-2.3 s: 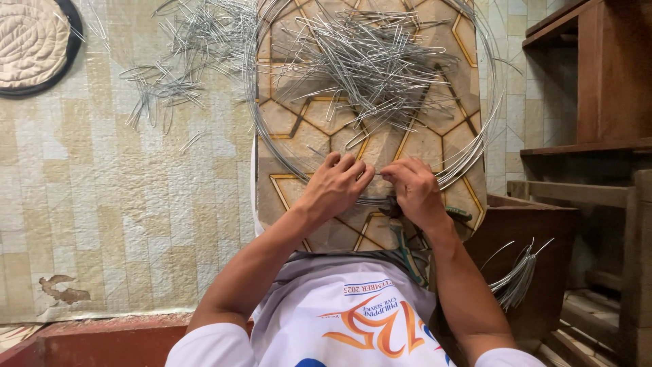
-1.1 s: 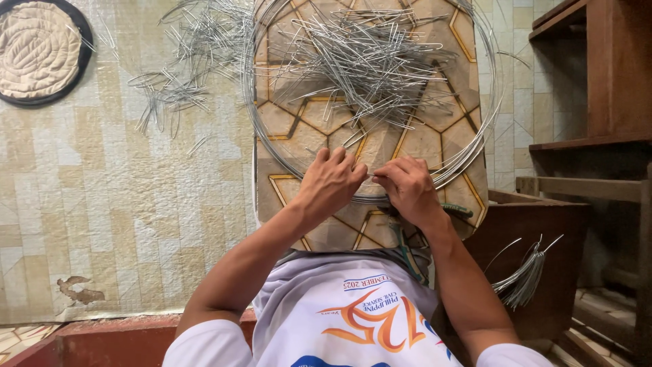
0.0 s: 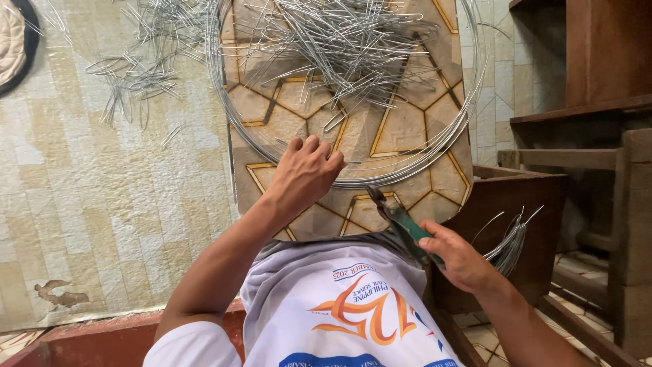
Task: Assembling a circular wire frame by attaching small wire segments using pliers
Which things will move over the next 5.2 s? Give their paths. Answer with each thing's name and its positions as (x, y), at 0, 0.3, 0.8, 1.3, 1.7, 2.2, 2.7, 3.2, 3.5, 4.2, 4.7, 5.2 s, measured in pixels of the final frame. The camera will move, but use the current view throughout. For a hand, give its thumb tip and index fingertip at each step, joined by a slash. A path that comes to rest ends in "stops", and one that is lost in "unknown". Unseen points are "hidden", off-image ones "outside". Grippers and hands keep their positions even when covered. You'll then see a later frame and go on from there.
green-handled cutting pliers: (404, 224) (400, 216) (392, 211) (392, 211) (396, 214) (398, 214) (397, 216) (396, 215) (382, 211) (380, 204) stops
short wire segment: (318, 156) (323, 159) (325, 162) (325, 163) (327, 168) (329, 172) (329, 173) (326, 170) (316, 160) (329, 148) (320, 149) (308, 135)
short cut wire piece: hidden hidden hidden hidden hidden hidden hidden hidden hidden (333, 152) (331, 170) (361, 210)
left hand: (340, 163)/(331, 165) (345, 168)/(335, 168) (346, 169)/(335, 171) (347, 171)/(335, 173) (348, 177)/(338, 179) (347, 182)/(343, 183) (347, 186)/(344, 186) (348, 180)/(340, 181) (330, 164)/(321, 166) (340, 157)/(346, 151) (319, 130)/(329, 120) (288, 112)/(302, 102)
right hand: (418, 241)/(410, 240) (409, 232)/(401, 230) (399, 227)/(392, 227) (400, 229)/(393, 225) (401, 233)/(392, 210) (378, 248)/(386, 235) (381, 234)/(389, 244) (383, 232)/(389, 241) (381, 228)/(391, 200) (367, 188)/(375, 165) (339, 195)/(336, 190) (368, 216)/(362, 211)

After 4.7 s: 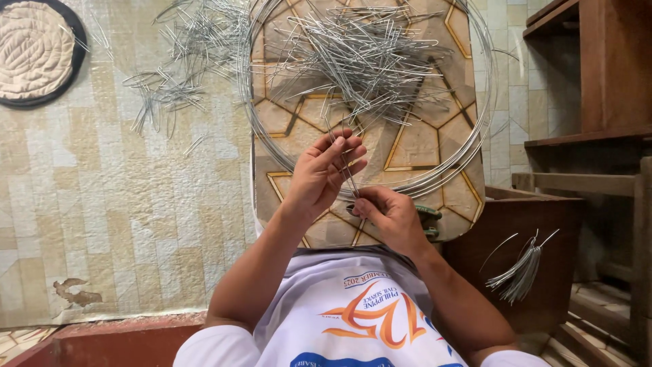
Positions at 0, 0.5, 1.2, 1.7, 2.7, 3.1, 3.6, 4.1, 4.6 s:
large circular wire coil: (365, 82) (365, 82) (365, 82) (365, 82) (373, 71) (377, 68) (375, 78) (371, 85) (372, 85)
short wire segment: (339, 158) (328, 145) (321, 141) (323, 140) (301, 170) (270, 137) (245, 94) (227, 74) (299, 102)
short cut wire piece: (349, 178) (376, 218) (517, 252) (512, 242) stops
left hand: (340, 141)/(349, 132) (312, 124)/(325, 115) (321, 128)/(332, 125) (319, 127)/(333, 124) (329, 179)/(328, 177) (295, 144)/(295, 145) (256, 97)/(262, 100) (231, 88)/(246, 80) (299, 104)/(303, 92)
right hand: (355, 203)/(353, 198) (383, 224)/(377, 219) (505, 263)/(506, 263) (547, 178)/(594, 170) (446, 158)/(459, 147) (425, 179)/(430, 170) (370, 191)/(373, 189) (351, 191)/(353, 185) (363, 160)/(365, 154)

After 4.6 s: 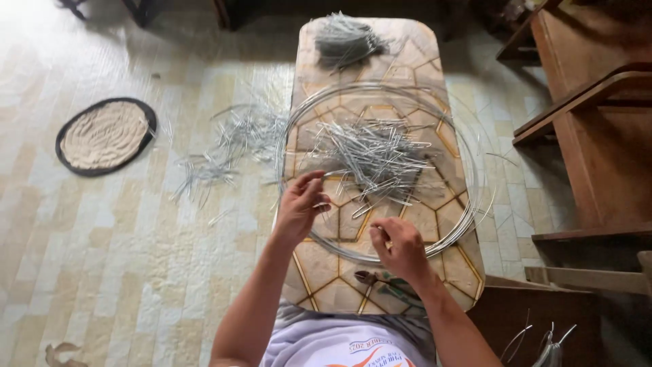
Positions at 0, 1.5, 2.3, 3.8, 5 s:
large circular wire coil: (377, 173) (370, 161) (367, 159) (376, 163) (375, 164)
short wire segment: (318, 181) (340, 189) (341, 191) (338, 226) (344, 232)
left hand: (318, 183)/(322, 175) (331, 181)/(338, 170) (331, 182)/(339, 172) (357, 235)/(354, 232) (357, 237)/(359, 237)
right hand: (367, 230)/(369, 225) (371, 217)/(370, 213) (367, 217)/(365, 213) (368, 237)/(370, 238) (377, 242)/(374, 240)

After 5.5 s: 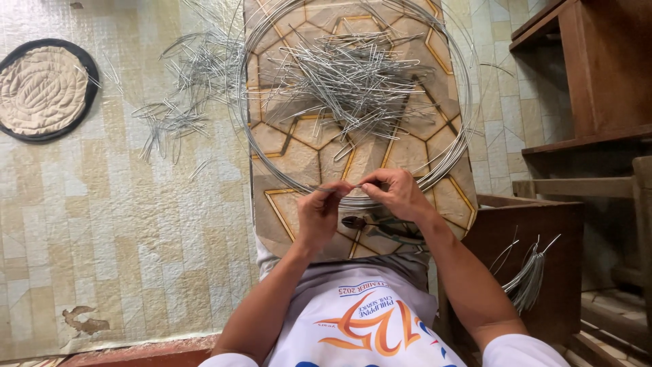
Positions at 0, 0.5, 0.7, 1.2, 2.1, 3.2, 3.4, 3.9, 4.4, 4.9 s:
short wire segment: (328, 188) (349, 189) (319, 173) (339, 168) (347, 180) (357, 191) (357, 191) hidden hidden hidden
left hand: (342, 189)/(349, 191) (363, 193)/(371, 186) (325, 174)/(335, 169) (355, 181)/(360, 167) (369, 185)/(370, 183) (381, 197)/(379, 199) (378, 197)/(377, 198) (372, 192)/(375, 187) (437, 186)/(433, 167) (430, 177)/(430, 176)
right hand: (363, 188)/(358, 185) (362, 188)/(358, 187) (361, 187)/(358, 184) (361, 184)/(366, 171) (373, 199)/(434, 178) (385, 190)/(400, 183) (380, 190)/(396, 183) (389, 189)/(397, 186) (394, 192)/(394, 182) (390, 197)/(392, 192)

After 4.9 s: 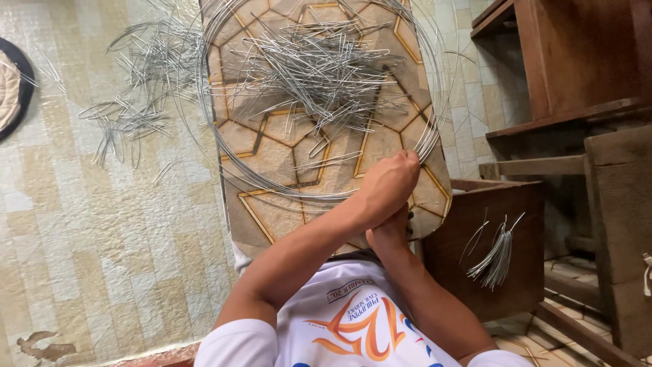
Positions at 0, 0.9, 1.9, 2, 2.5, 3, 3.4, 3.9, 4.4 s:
green-handled cutting pliers: hidden hidden (367, 222) (373, 229) (383, 222) (380, 215) (382, 216) (374, 220) (374, 220)
large circular wire coil: (322, 84) (320, 85) (321, 91) (320, 93) (317, 95) (315, 95) stops
left hand: (406, 169)/(406, 168) (406, 166)/(407, 166) (334, 195)/(331, 191) (332, 197)/(330, 193) (332, 200)/(330, 195) stops
right hand: (368, 191)/(370, 186) (362, 195)/(370, 195) (377, 240)/(381, 227) (385, 241)/(388, 236) (399, 230)/(396, 240) (393, 222)/(391, 229) (396, 226)/(395, 230) (390, 232)/(390, 240) (384, 231)/(390, 236)

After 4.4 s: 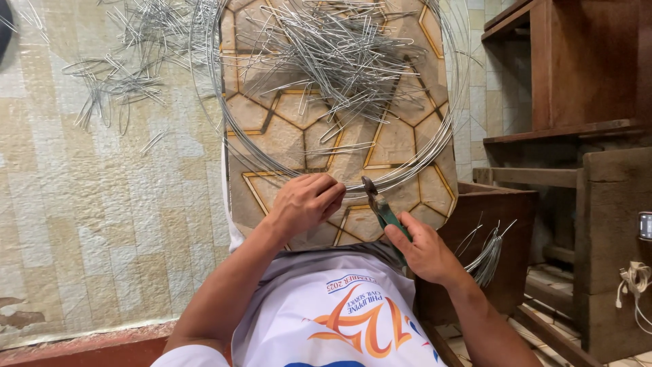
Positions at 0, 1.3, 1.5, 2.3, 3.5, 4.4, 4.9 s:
large circular wire coil: (333, 80) (337, 76) (339, 75) (337, 77) (346, 77) (348, 74) (339, 82)
left hand: (342, 193)/(341, 191) (368, 208)/(391, 195) (369, 208)/(390, 196) (368, 209)/(389, 196) (380, 141)/(413, 128) (374, 189)/(371, 185) (370, 181)/(373, 180)
right hand: (390, 227)/(394, 233) (374, 246)/(385, 243) (376, 246)/(385, 242) (378, 241)/(387, 237) (396, 179)/(399, 175) (420, 74)/(422, 70) (436, 3)/(430, 1)

